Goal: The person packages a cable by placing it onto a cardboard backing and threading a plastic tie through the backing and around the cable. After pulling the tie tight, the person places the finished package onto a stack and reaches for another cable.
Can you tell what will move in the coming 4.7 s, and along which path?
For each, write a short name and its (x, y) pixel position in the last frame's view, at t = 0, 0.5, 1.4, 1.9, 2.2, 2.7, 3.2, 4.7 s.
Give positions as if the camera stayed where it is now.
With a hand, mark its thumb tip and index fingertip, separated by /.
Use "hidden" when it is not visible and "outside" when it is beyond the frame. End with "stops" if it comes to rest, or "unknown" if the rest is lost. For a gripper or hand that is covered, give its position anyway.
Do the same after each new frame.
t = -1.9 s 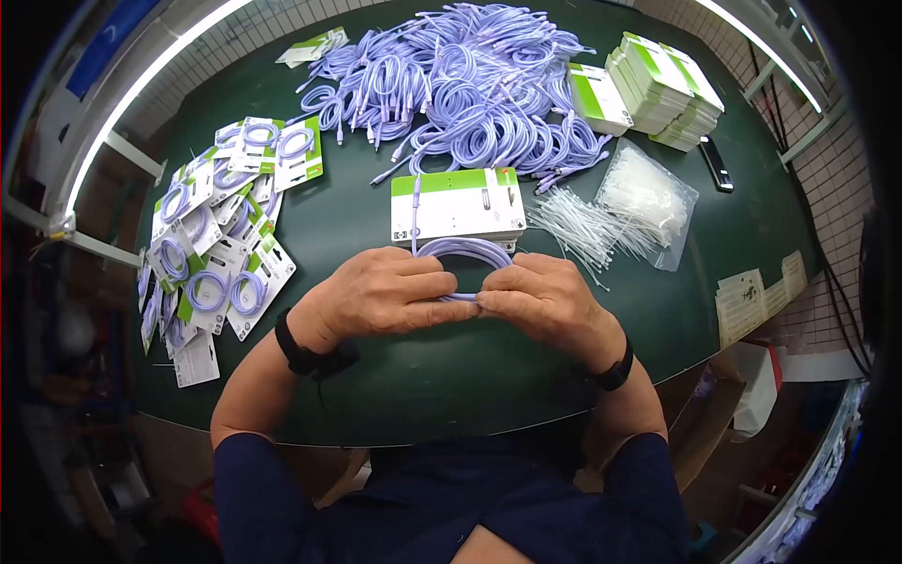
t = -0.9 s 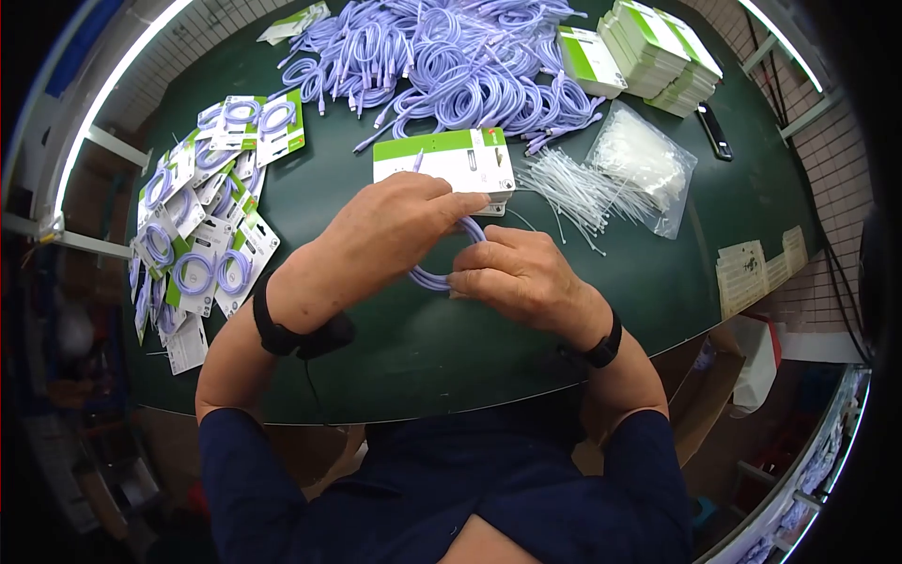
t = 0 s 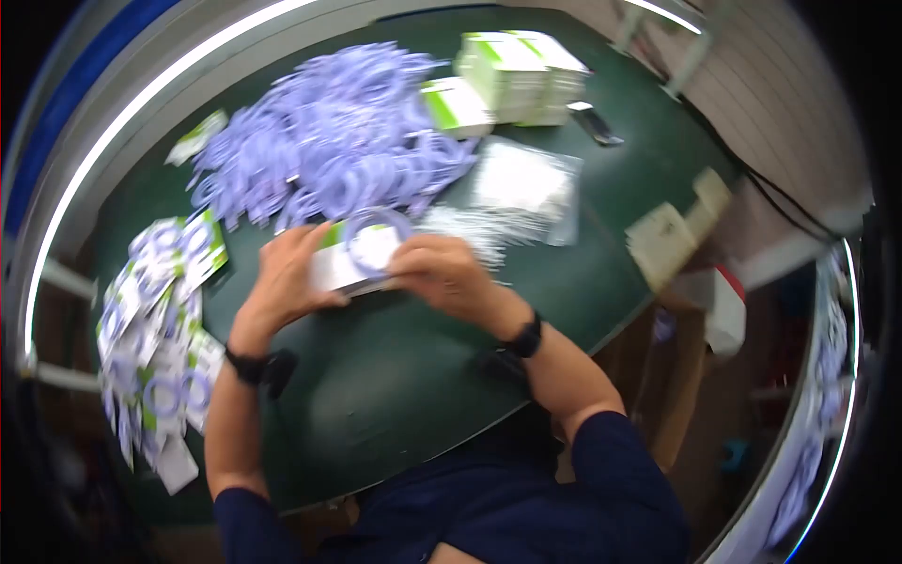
coiled lavender cable: (378, 241) (393, 238) (364, 282) (357, 285) (343, 331) (342, 304) (341, 308) (335, 316)
green and white backing card: (359, 257) (345, 250) (409, 268) (398, 273) (340, 361) (340, 322) (334, 315) (333, 331)
left hand: (339, 302)/(327, 225) (314, 271)/(319, 237) (373, 337)/(375, 321) (359, 369)/(362, 355) (327, 371)/(335, 354) (349, 353)/(346, 329) (355, 346)/(351, 308) (329, 317)/(332, 306)
right hand: (394, 285)/(394, 271) (389, 280)/(398, 272) (360, 320)/(368, 309) (353, 327)/(363, 319) (367, 373)/(367, 367) (367, 346)/(360, 329) (367, 344)/(352, 331) (357, 356)/(348, 342)

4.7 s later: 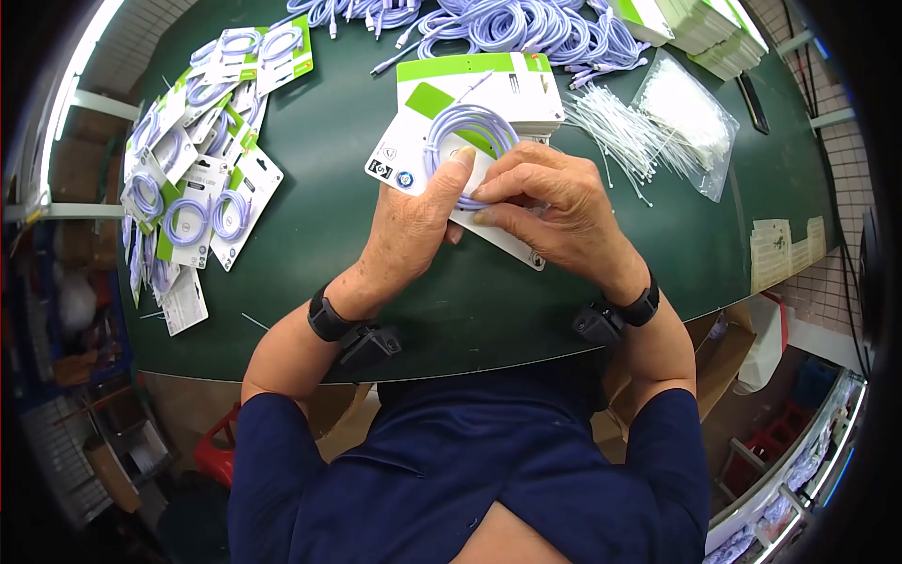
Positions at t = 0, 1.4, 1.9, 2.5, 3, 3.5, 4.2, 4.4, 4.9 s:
coiled lavender cable: (471, 157) (381, 95) (412, 163) (533, 269) (538, 271) (566, 310) (604, 393) (604, 394) (606, 386)
green and white backing card: (462, 175) (401, 97) (422, 153) (511, 243) (515, 244) (522, 275) (528, 321) stops
white zip tie: hidden (569, 190) (657, 130) (595, 99) (573, 101) (570, 114) (577, 246) (581, 242) (534, 268)
left hand: (465, 154)/(463, 144) (373, 101)/(363, 97) (398, 156)/(375, 120) (502, 253)/(509, 213) (500, 254)/(514, 219) (498, 264)/(532, 240) (506, 310)/(543, 295) (503, 309)/(541, 293) (505, 303)/(545, 287)
right hand: (482, 220)/(482, 197) (575, 195)/(585, 191) (656, 94)/(642, 73) (589, 98)/(587, 85) (571, 103)/(570, 104) (573, 110)/(570, 99) (553, 251)/(549, 227) (553, 249)/(552, 223) (539, 271)/(538, 255)

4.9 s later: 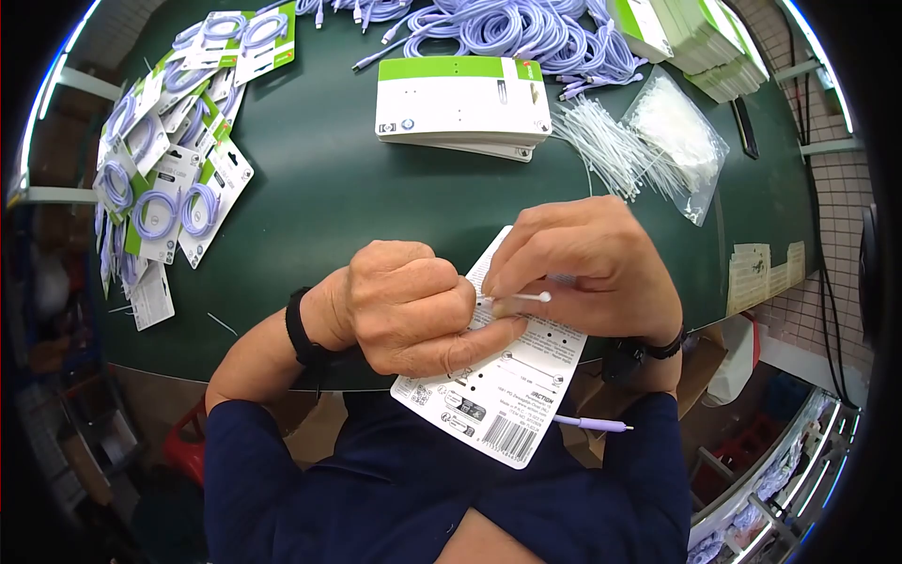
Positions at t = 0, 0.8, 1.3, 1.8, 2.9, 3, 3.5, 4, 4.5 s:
coiled lavender cable: (575, 420) (456, 113) (485, 102) (484, 95) (515, 102) (515, 103) (505, 77) (507, 82) (517, 95)
green and white backing card: (496, 350) (456, 107) (497, 94) (498, 90) (516, 97) (513, 96) (513, 73) (519, 79) (524, 88)
white zip tie: (507, 298) (439, 214) (477, 182) (476, 212) (504, 221) (503, 218) (489, 226) (494, 231) (490, 240)
left hand: (475, 328)/(517, 318) (451, 130)/(433, 95) (476, 114)/(446, 78) (480, 112)/(451, 74) (487, 108)/(473, 71) (486, 113)/(475, 79) (477, 87)/(464, 43) (476, 90)/(468, 50) (490, 103)/(484, 60)
right hand: (513, 300)/(513, 286) (512, 235)/(516, 240) (497, 198)/(484, 191) (488, 217)/(469, 211) (502, 184)/(510, 171) (510, 189)/(509, 173) (492, 202)/(494, 202) (492, 207)/(502, 209) (493, 208)/(500, 212)

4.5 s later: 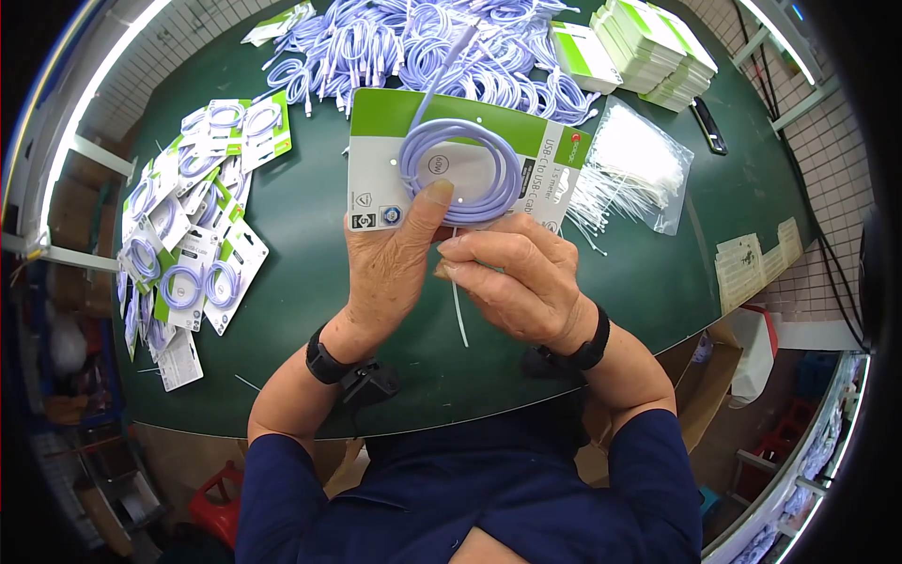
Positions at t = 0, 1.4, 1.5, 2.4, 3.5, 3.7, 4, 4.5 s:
coiled lavender cable: (459, 172) (466, 181) (463, 178) (467, 179) (478, 183) (476, 183) (468, 179) (505, 229)
green and white backing card: (464, 165) (454, 169) (452, 167) (452, 168) (467, 175) (470, 178) (463, 169) (514, 217)
white zip tie: (455, 288) (466, 256) (474, 261) (468, 254) (465, 251) (469, 250) (456, 241) (487, 276)
left hand: (438, 184)/(432, 148) (444, 193)/(437, 158) (443, 191)/(436, 157) (448, 192)/(440, 162) (458, 204)/(456, 189) (458, 206)/(460, 191) (447, 199)/(444, 171) (482, 239)/(474, 188)
right hand: (457, 263)/(457, 265) (480, 261)/(463, 260) (488, 258)/(475, 260) (491, 234)/(477, 240) (481, 236)/(473, 231) (482, 233)/(475, 223) (489, 226)/(485, 218) (564, 220)/(523, 205)

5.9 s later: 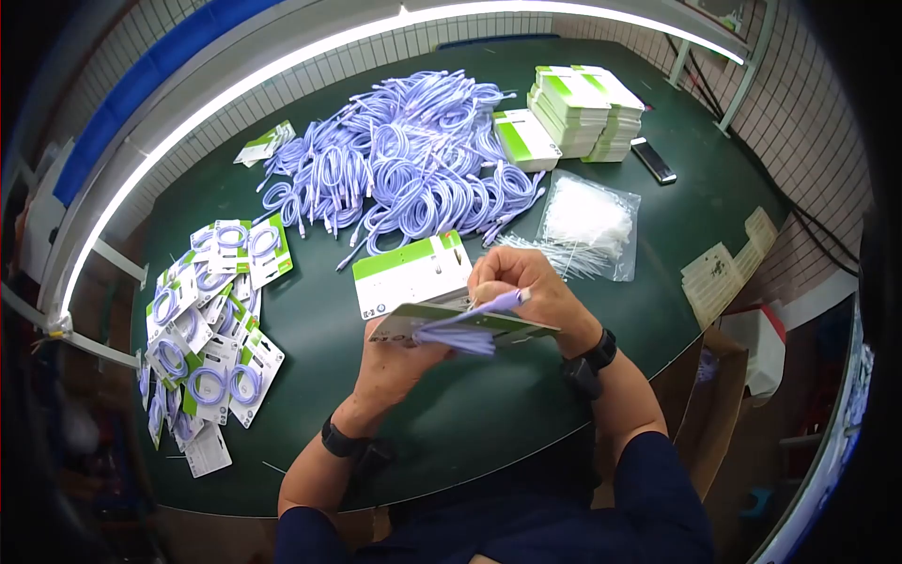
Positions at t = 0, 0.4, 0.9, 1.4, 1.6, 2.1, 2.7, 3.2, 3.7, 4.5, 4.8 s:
coiled lavender cable: (455, 337) (407, 339) (405, 370) (420, 353) (419, 351) (417, 352) (417, 353) (437, 361) (439, 364) (455, 361) (458, 366)
green and white backing card: (462, 323) (419, 328) (420, 359) (429, 344) (428, 339) (419, 339) (419, 339) (446, 348) (449, 351) (464, 350) (463, 356)
white zip tie: (468, 306) (411, 358) (410, 342) (409, 327) (409, 321) (405, 328) (404, 328) (424, 334) (432, 333) (447, 331) (447, 337)
white zip tie: hidden hidden hidden hidden hidden hidden hidden (501, 282) (501, 283) (491, 258) (472, 286)
left hand: (446, 334)/(441, 315) (415, 348)/(400, 321) (374, 354)/(343, 312) (404, 354)/(412, 319) (402, 355)/(406, 325) (400, 358)/(402, 348) (397, 356)/(399, 350) (416, 362)/(420, 360) (420, 368)/(425, 360) (435, 361)/(437, 356) (444, 366)/(444, 363)
right hand: (476, 298)/(483, 291) (469, 315)/(463, 299) (448, 358)/(433, 331) (437, 346)/(431, 332) (439, 341)/(434, 329) (437, 347)/(432, 334) (435, 343)/(430, 331) (513, 289)/(519, 282) (517, 281)/(523, 279) (490, 266)/(492, 266) (469, 283)/(471, 288)

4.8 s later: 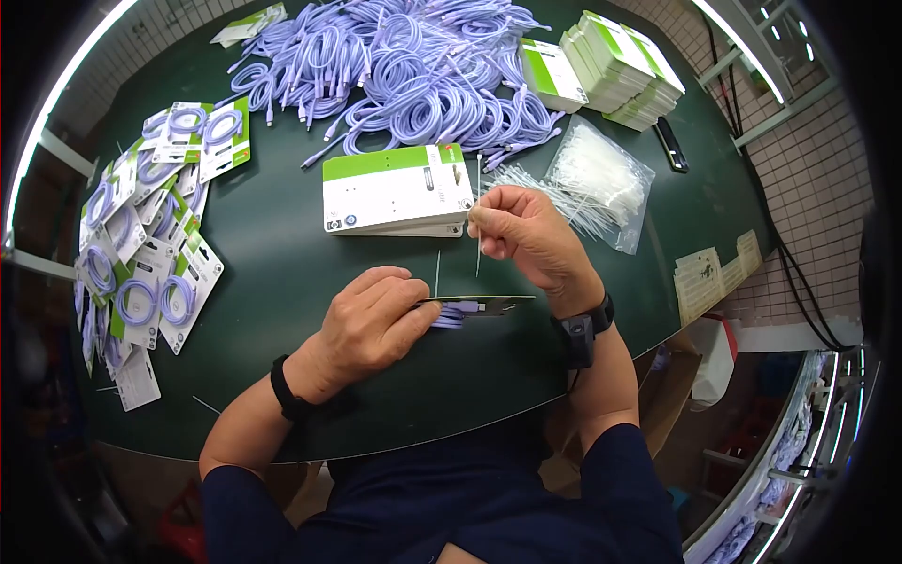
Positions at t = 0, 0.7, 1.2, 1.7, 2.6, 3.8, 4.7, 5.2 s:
coiled lavender cable: (445, 314) (447, 323) (446, 322) (446, 321) (447, 319) (427, 326) (424, 315) (424, 314)
green and white backing card: (454, 302) (455, 310) (457, 308) (457, 306) (459, 306) (445, 318) (432, 314) (431, 311)
white zip tie: (478, 216) (457, 233) (445, 256) (440, 259) (445, 282) (433, 271) (423, 270) (418, 268)
left hand: (426, 310)/(429, 308) (423, 313)/(429, 315) (427, 314)/(426, 313) (427, 314)/(427, 312) (423, 311)/(429, 310) (416, 310)/(419, 294) (409, 292)/(412, 280) (407, 293)/(409, 279)
right hand: (475, 210)/(475, 217) (447, 235)/(455, 243) (438, 252)/(446, 257) (433, 263)/(443, 266) (444, 263)/(442, 267) (482, 220)/(476, 205) (426, 290)/(419, 267) (418, 262)/(420, 258)

